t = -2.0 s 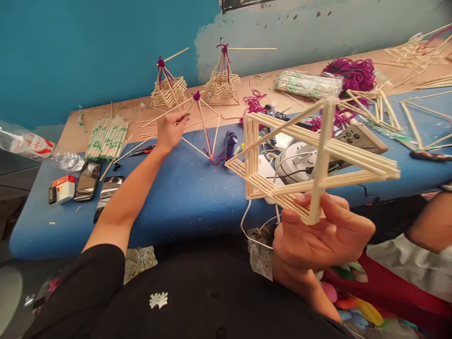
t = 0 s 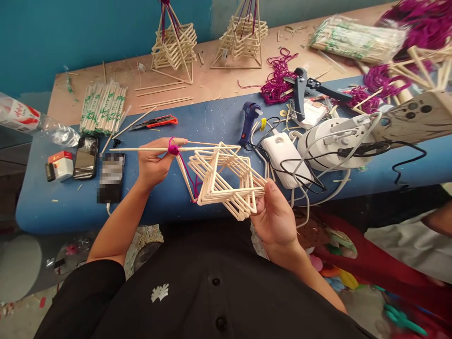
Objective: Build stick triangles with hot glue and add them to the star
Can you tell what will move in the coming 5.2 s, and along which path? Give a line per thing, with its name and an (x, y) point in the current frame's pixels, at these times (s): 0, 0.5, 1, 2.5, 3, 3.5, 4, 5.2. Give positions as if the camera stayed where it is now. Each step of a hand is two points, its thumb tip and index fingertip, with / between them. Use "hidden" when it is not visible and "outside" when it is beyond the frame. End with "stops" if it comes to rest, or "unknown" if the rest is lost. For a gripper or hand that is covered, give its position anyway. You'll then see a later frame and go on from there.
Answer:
layered wooden stick star: (226, 181) (215, 178) (210, 180) (215, 182) (217, 182) (213, 183) (213, 193) (203, 190)
stick pyramid frame with purple yarn and handle: (188, 170) (197, 172) (198, 168) (198, 172) (195, 177) (192, 180) (195, 189) (191, 176)
left hand: (183, 147)/(186, 142) (186, 148)/(193, 148) (187, 144)/(192, 143) (190, 149)/(197, 144) (195, 154)/(206, 156) (193, 154)/(204, 151) (197, 171)/(204, 162) (188, 201)/(189, 189)
right hand: (264, 182)/(258, 190) (249, 179)/(249, 185) (238, 180)/(235, 177) (234, 194)/(226, 179) (221, 194)/(226, 169) (208, 195)/(221, 170) (213, 175)/(234, 168) (207, 214)/(221, 180)

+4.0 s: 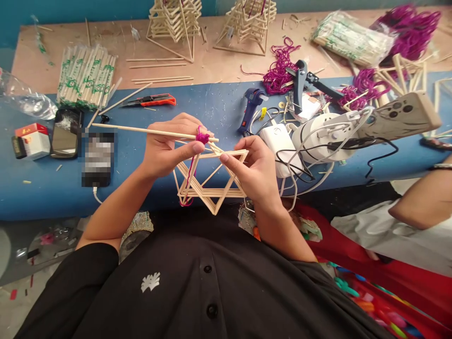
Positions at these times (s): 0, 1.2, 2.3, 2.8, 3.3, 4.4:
layered wooden stick star: (214, 176) (202, 174) (199, 176) (199, 172) (197, 172) (199, 164)
stick pyramid frame with purple yarn and handle: (198, 169) (190, 159) (190, 168) (189, 161) (188, 162) (191, 149)
left hand: (206, 148)/(208, 142) (187, 185)/(187, 172) (186, 179)/(183, 181) (187, 176)/(181, 169) (183, 182)/(181, 174) (184, 189)/(178, 177)
right hand: (218, 156)/(236, 152) (204, 199)/(221, 165) (202, 188)/(220, 163) (199, 184)/(218, 162) (199, 183)/(218, 163) (201, 179)/(216, 161)

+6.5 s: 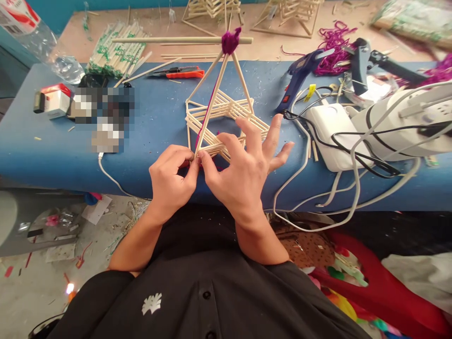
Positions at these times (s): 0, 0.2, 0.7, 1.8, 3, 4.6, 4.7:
layered wooden stick star: (227, 127) (226, 128) (226, 126) (223, 121) (204, 123) (196, 115) (196, 116)
stick pyramid frame with purple yarn and handle: (218, 98) (217, 98) (218, 97) (220, 97) (198, 112) (187, 108) (188, 108)
left hand: (198, 155)/(198, 163) (199, 156)/(198, 164) (199, 155)/(198, 164) (200, 158)/(197, 164) (177, 148)/(170, 133) (184, 155)/(178, 117) (185, 155)/(176, 109)
right hand: (205, 153)/(214, 142) (205, 153)/(210, 137) (207, 149)/(200, 135) (216, 147)/(207, 136) (231, 145)/(230, 130) (228, 136)/(221, 122) (228, 136)/(219, 122)

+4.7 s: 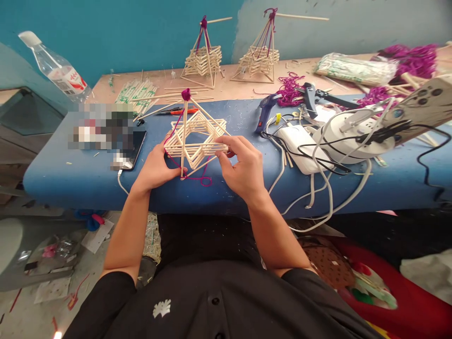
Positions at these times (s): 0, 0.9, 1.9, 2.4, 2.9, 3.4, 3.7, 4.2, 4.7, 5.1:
layered wooden stick star: (196, 139) (199, 138) (199, 137) (200, 139) (200, 141) (200, 140) (200, 141) (204, 148) (203, 146) (197, 144)
stick pyramid frame with purple yarn and handle: (190, 135) (192, 136) (193, 138) (194, 139) (193, 141) (193, 141) (193, 141) (202, 139) stops
left hand: (188, 169)/(181, 136) (190, 168)/(175, 131) (180, 163)/(181, 153) (185, 166)/(186, 170) (187, 168)/(188, 173) (189, 167)/(188, 172) (190, 167)/(189, 172) (185, 165)/(187, 167) (184, 166)/(185, 168) (189, 167)/(184, 166)
right hand: (220, 152)/(213, 143) (222, 152)/(218, 144) (224, 150)/(220, 140) (222, 153)/(217, 145) (223, 152)/(219, 143) (222, 153)/(221, 144) (223, 153)/(222, 143) (224, 162)/(221, 152) (223, 160)/(220, 148) (218, 157)/(223, 156)

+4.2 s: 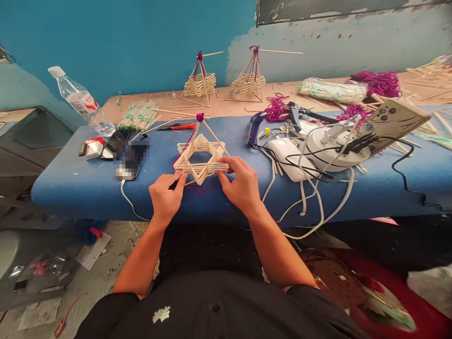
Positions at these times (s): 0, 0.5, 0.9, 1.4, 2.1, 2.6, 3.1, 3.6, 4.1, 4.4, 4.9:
layered wooden stick star: (201, 159) (200, 157) (195, 155) (197, 154) (193, 156) (193, 155) (193, 153) (194, 152) (196, 152) (195, 152) (205, 153)
stick pyramid frame with purple yarn and handle: (199, 151) (200, 151) (199, 150) (196, 149) (188, 152) (187, 152) (187, 149) (187, 144) (187, 146) (185, 149) (189, 152)
left hand: (184, 175)/(186, 177) (183, 175)/(184, 177) (187, 176)/(183, 175) (191, 176)/(182, 177) (197, 180)/(186, 171) (201, 171)/(201, 163) (202, 168)/(203, 163) (204, 166)/(205, 163) (198, 168)/(190, 156) (192, 174)/(186, 172) (182, 176)/(186, 179)
right hand: (219, 171)/(216, 162) (219, 169)/(215, 159) (214, 167)/(218, 166) (221, 161)/(222, 157) (209, 174)/(217, 173) (210, 174)/(215, 176) (213, 171)/(218, 176) (215, 168)/(215, 174) (217, 166)/(213, 152) (215, 164)/(209, 162) (223, 163)/(221, 162)

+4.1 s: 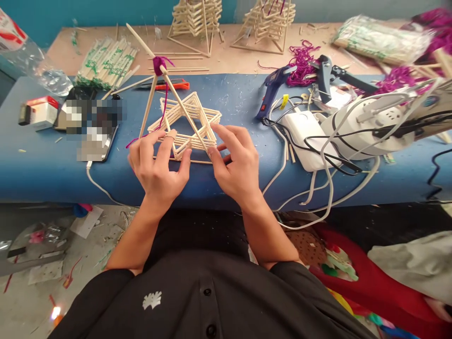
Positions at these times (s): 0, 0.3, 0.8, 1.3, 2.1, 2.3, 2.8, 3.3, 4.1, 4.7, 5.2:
layered wooden stick star: (184, 126) (183, 126) (198, 128) (197, 132) (193, 144) (198, 140) (191, 134) (192, 132) (199, 142) (202, 144) (203, 144)
stick pyramid frame with purple yarn and handle: (170, 117) (169, 122) (175, 126) (170, 132) (170, 121) (171, 117) (168, 116) (170, 117) (179, 116) stops
left hand: (187, 150)/(176, 132) (180, 157)/(171, 153) (166, 160)/(172, 162) (158, 163)/(166, 167) (183, 171)/(177, 172) (176, 166)/(177, 172) (176, 167)/(177, 173) (180, 168)/(180, 176) (178, 167)/(178, 174) (173, 169)/(175, 167) (171, 170)/(173, 157)
right hand: (213, 148)/(208, 128) (210, 145)/(202, 141) (221, 143)/(218, 142) (218, 146)/(218, 146) (186, 184)/(198, 161) (198, 178)/(203, 149) (195, 177)/(194, 152) (197, 172)/(192, 153) (205, 175)/(194, 149) (210, 177)/(191, 153) (208, 180)/(186, 158)

